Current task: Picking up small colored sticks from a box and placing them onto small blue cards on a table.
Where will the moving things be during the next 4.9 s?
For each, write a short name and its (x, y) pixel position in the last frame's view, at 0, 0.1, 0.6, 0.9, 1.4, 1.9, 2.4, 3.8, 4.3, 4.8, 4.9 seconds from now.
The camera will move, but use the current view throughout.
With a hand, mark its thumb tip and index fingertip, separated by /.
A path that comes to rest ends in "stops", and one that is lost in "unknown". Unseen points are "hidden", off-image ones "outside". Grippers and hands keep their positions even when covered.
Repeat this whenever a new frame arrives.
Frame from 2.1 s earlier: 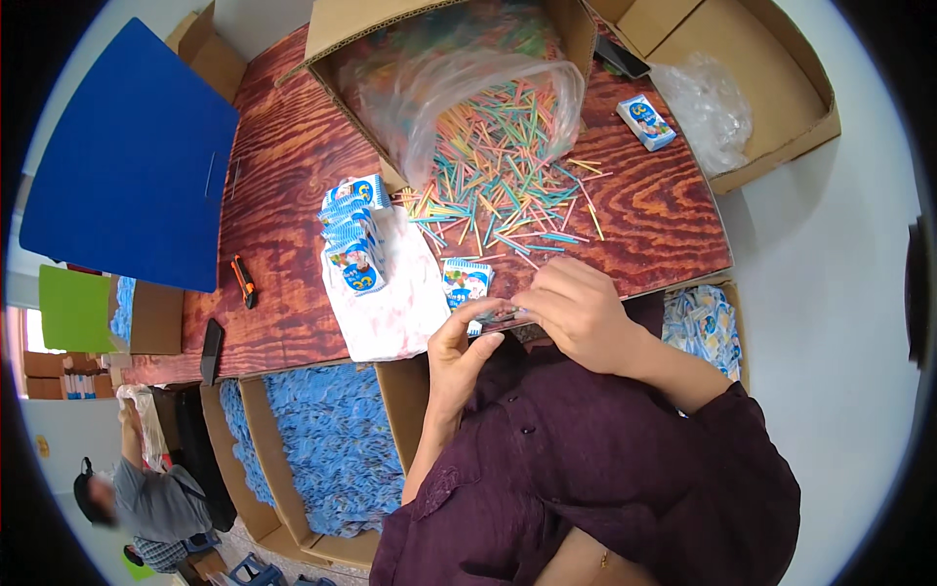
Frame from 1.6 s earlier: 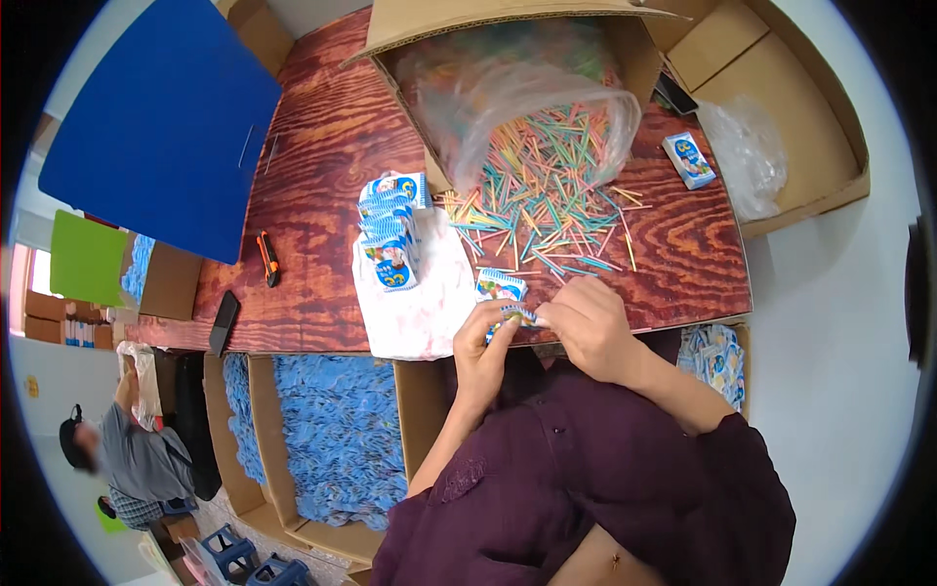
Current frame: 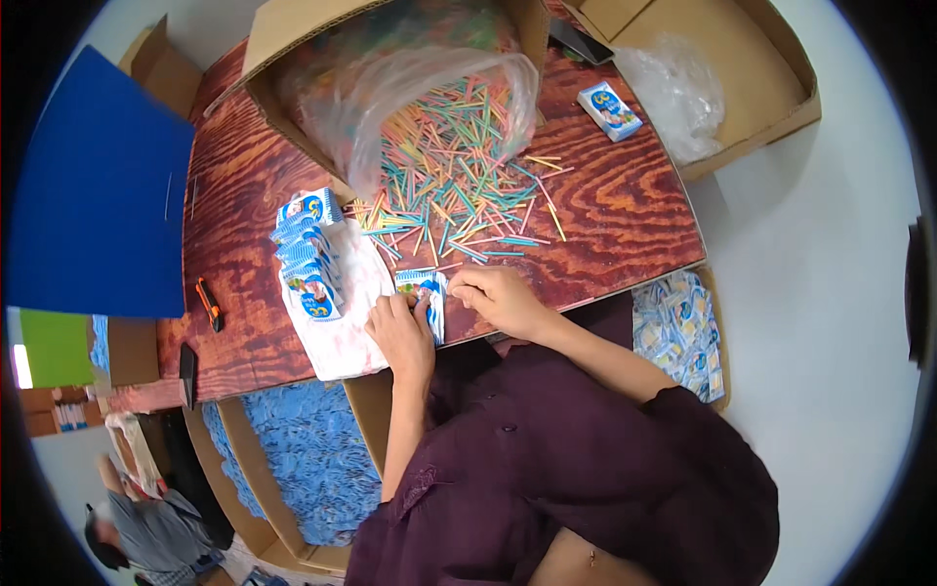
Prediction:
blue and white printed packet: (423, 299) (427, 301) (422, 302) (437, 303) (444, 301) (431, 302) (405, 288) (528, 304) (476, 290) (473, 302) (468, 303)
bunch of small colored sticks: hidden hidden hidden hidden hidden (489, 185) (478, 208) (561, 236) (557, 256) (553, 272) (552, 273)
left hand: (423, 303)/(412, 303) (423, 303)/(414, 306) (419, 307)/(407, 302) (430, 310)/(433, 314) (426, 309)/(429, 309) (416, 311)/(420, 309) (400, 289)/(404, 286) (508, 300)/(512, 302) (456, 291)/(462, 288) (451, 307)/(454, 303) (448, 308)/(450, 304)
right hand: (458, 292)/(456, 292) (451, 289)/(449, 289) (431, 286)/(434, 287) (443, 278)/(452, 283) (488, 219)/(505, 170) (490, 190)/(494, 186) (471, 203)/(462, 213) (533, 237)/(534, 242) (527, 254)/(534, 249) (534, 284)/(533, 271) (535, 284)/(532, 276)

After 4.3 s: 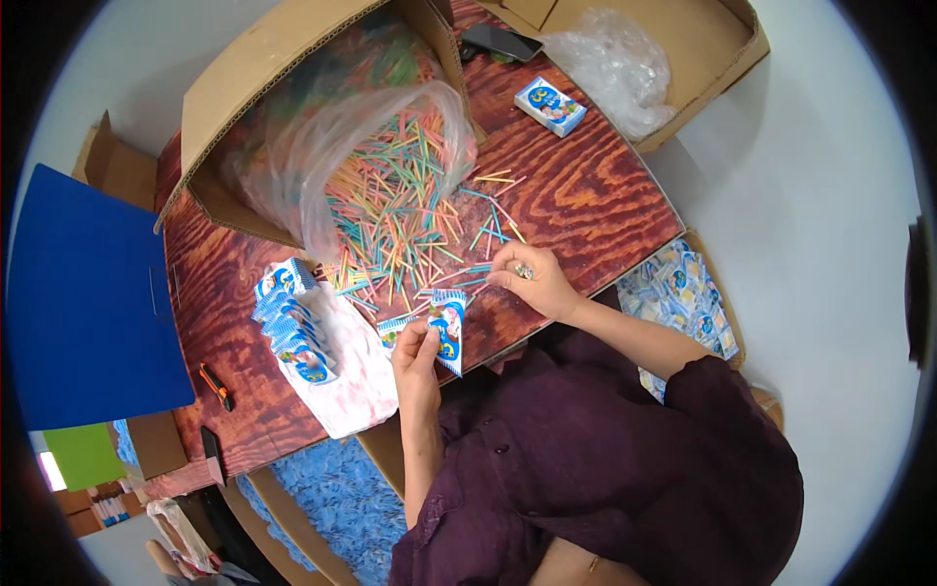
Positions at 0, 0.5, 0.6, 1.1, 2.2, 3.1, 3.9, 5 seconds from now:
blue and white printed packet: (447, 330) (446, 342) (443, 344) (432, 343) (448, 337) (436, 343) (409, 359) (313, 367)
bunch of small colored sticks: (523, 271) (524, 287) (522, 288) (484, 252) (503, 271) (437, 321) hidden hidden
left hand: (432, 330)/(438, 326) (431, 346)/(433, 342) (429, 347)/(430, 344) (418, 349)/(418, 344) (431, 351)/(434, 342) (416, 350)/(414, 340) (413, 355)/(410, 344) (434, 361)/(391, 350)
right hand: (493, 276)/(499, 269) (507, 303)/(503, 291) (509, 303)/(503, 295) (466, 259)/(469, 264) (488, 223)/(472, 245) (426, 377)/(389, 295) (436, 357)/(400, 329) (454, 310)/(450, 307)

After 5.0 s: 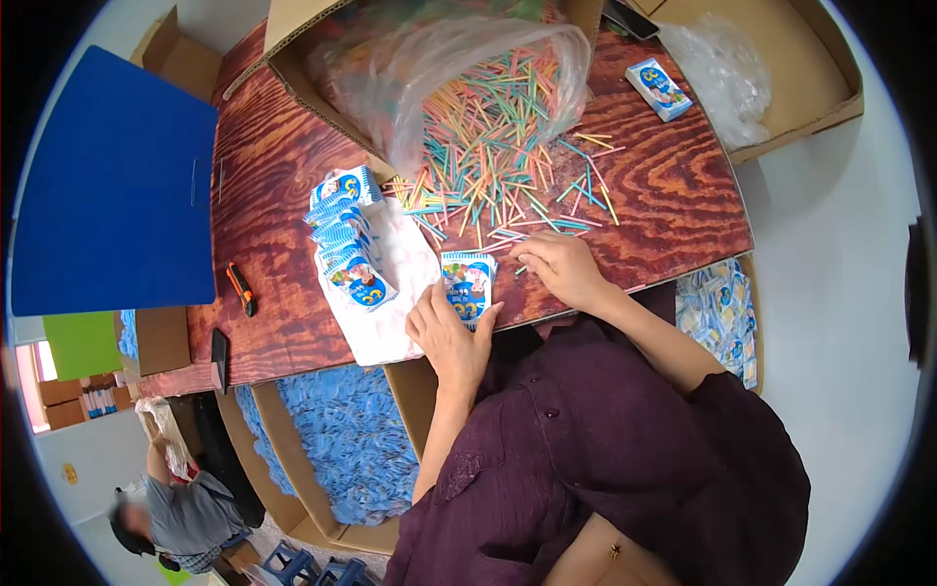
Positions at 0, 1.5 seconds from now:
blue and white printed packet: (468, 287) (488, 269)
left hand: (490, 306)/(449, 283) (467, 287)/(467, 279)
right hand: (525, 258)/(521, 254) (496, 276)/(489, 261)

